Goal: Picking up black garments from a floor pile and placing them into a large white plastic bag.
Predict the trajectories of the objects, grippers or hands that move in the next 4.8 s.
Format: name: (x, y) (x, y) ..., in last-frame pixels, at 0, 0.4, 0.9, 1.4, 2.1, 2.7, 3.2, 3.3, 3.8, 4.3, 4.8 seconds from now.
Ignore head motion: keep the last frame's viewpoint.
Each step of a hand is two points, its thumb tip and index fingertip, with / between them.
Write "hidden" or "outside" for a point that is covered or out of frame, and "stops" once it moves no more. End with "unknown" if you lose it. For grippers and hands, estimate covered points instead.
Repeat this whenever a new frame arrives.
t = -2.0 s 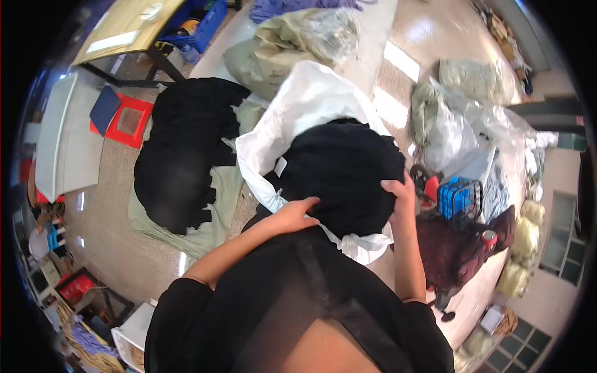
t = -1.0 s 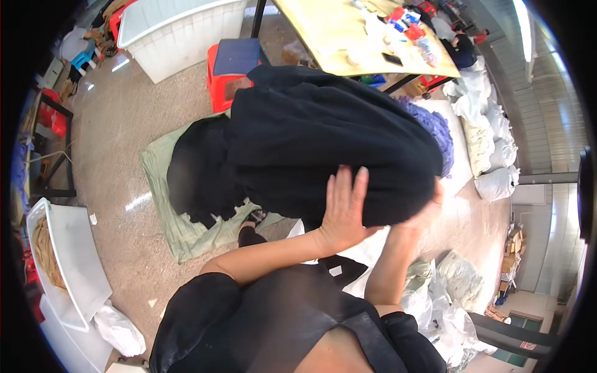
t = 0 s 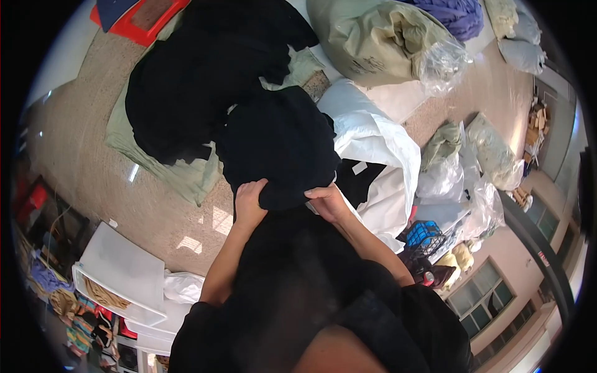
bundle of black garments: (278, 147) (274, 131) (234, 70) (228, 42) hidden hidden hidden hidden hidden hidden hidden
bundle of black garments: (356, 180) (356, 180) (356, 180) (356, 180) (356, 180) (356, 180) (356, 180) (356, 180) (356, 180) (355, 196) (346, 191)
large white plastic bag: (373, 163) (373, 163) (373, 163) (373, 163) (374, 187) (366, 186) (353, 180) (353, 180) (356, 196) (352, 192) (352, 192)
left hand: (266, 198)/(267, 181) (269, 187)/(266, 168) (172, 71)/(172, 47) (209, 180)/(206, 173) (335, 199)/(338, 190) (369, 167)/(367, 157) (341, 178)/(342, 171) (329, 190)/(335, 178) (315, 255)/(315, 250) (319, 215)/(322, 211) (306, 220)/(313, 214)
right hand: (309, 194)/(304, 167) (304, 173)/(305, 153) outside (320, 212)/(319, 207) (358, 201)/(361, 188) (334, 211)/(336, 201) (335, 203)/(331, 203) (342, 204)/(335, 205) (336, 223)/(330, 229) (327, 215)/(333, 217) (333, 214)/(331, 213)

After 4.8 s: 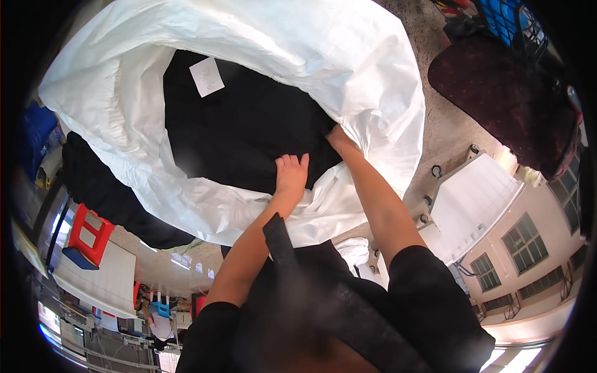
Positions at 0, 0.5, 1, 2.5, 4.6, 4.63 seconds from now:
bundle of black garments: (247, 123) (253, 159) (226, 153) (237, 145) (184, 339) (180, 333)
left hand: (298, 177)/(301, 159) (267, 233)/(267, 218) (228, 250)/(224, 225) (213, 202)/(217, 192) (146, 338)/(118, 314) (147, 335)/(119, 311)
right hand: (312, 138)/(326, 125) (340, 162)/(342, 152) (269, 143)/(290, 114) (311, 139)/(313, 132) (335, 357)/(324, 324) (318, 360)/(304, 321)

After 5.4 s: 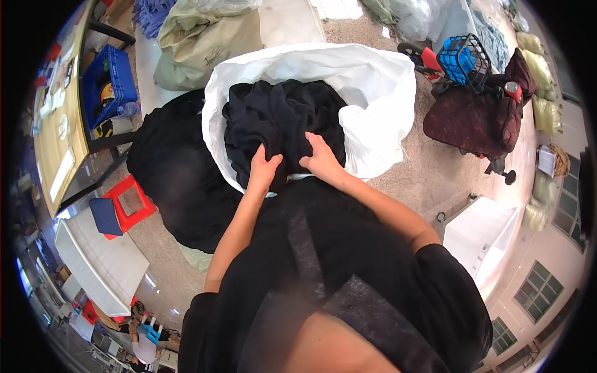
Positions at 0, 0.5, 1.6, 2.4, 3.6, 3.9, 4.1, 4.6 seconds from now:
bundle of black garments: (283, 126) (285, 124) (283, 123) (279, 121) (291, 131) (256, 154) (151, 244) (173, 300)
left hand: (283, 156)/(277, 139) (276, 151)/(272, 135) (283, 152)/(274, 134) (289, 157)/(277, 135) (308, 184)/(301, 179) (324, 216)/(301, 217) (293, 299)/(258, 301) (230, 299)/(225, 287)
right hand: (298, 161)/(305, 132) (298, 153)/(296, 137) (283, 145)/(292, 124) (282, 135)/(296, 118) (322, 102)/(305, 109) (300, 36)/(260, 42) (96, 25)/(75, 66) (145, 310)/(151, 298)

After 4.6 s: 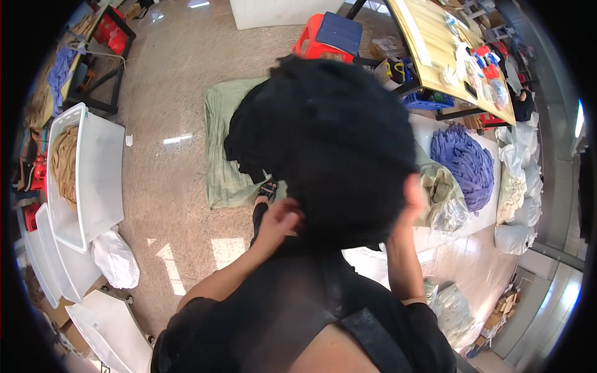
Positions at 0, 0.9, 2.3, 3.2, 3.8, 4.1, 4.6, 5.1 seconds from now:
bundle of black garments: (340, 154) (258, 118) hidden hidden hidden hidden hidden hidden
bundle of black garments: hidden (343, 248) (343, 248) (343, 248) (343, 248) (361, 246) (355, 231) (354, 233)
large white plastic bag: (366, 263) (366, 263) (379, 270) (377, 247) (377, 244) (390, 246) (363, 241) (356, 244)
left hand: (296, 215)/(295, 202) (234, 152)/(225, 144) (328, 268)/(333, 257) (391, 211)/(393, 207) (398, 211)/(403, 204) (392, 240)/(400, 247) (386, 215)/(396, 215) (387, 234)/(377, 233)
right hand: (413, 176)/(390, 162) (268, 48)/(280, 46) (388, 270)/(381, 264) (376, 244)/(386, 241) (388, 244)/(398, 238) (400, 239)/(399, 237) (386, 235)/(391, 230) (383, 231)/(386, 228)

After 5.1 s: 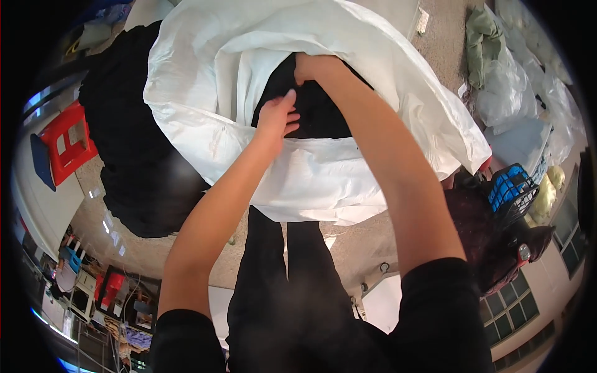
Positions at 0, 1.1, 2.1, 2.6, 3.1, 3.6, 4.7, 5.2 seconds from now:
bundle of black garments: (308, 101) (316, 171) (316, 203) (342, 261) (335, 253) (330, 238) (334, 226) (335, 220)
left hand: (295, 92)/(292, 102) (283, 191)/(264, 185) (281, 244)/(287, 221) (295, 304)/(302, 278) (296, 296)/(297, 273) (279, 272)/(283, 261) (282, 279)/(284, 265) (323, 301)/(312, 269)
right hand: (302, 77)/(301, 63) (320, 248)/(317, 218) (310, 216)/(321, 186) (337, 281)/(348, 268) (307, 281)/(315, 250) (301, 270)/(309, 252) (287, 285)/(309, 245) (293, 276)/(306, 236)

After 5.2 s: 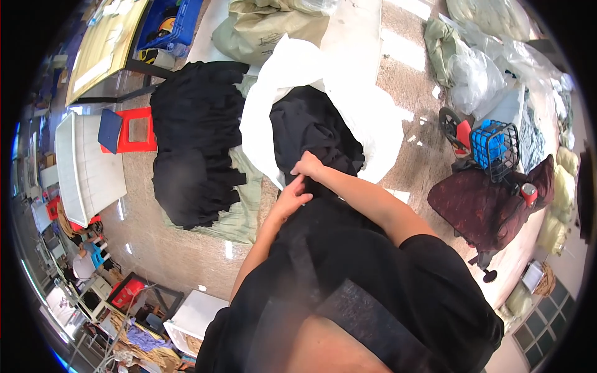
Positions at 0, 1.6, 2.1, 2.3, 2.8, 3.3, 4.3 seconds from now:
bundle of black garments: (315, 135) (123, 104) (148, 121) (142, 131) hidden hidden hidden
bundle of black garments: hidden hidden hidden hidden (314, 125) (314, 125) (304, 111)
large white plastic bag: (319, 112) (319, 112) (319, 112) (319, 112) (303, 120) (313, 133) (309, 122)
left hand: (312, 197)/(304, 175) (130, 142)/(126, 131) (162, 163)/(165, 163) (207, 208)/(207, 210) (223, 154)/(223, 149) (272, 187)/(268, 180) (290, 96)/(283, 81)

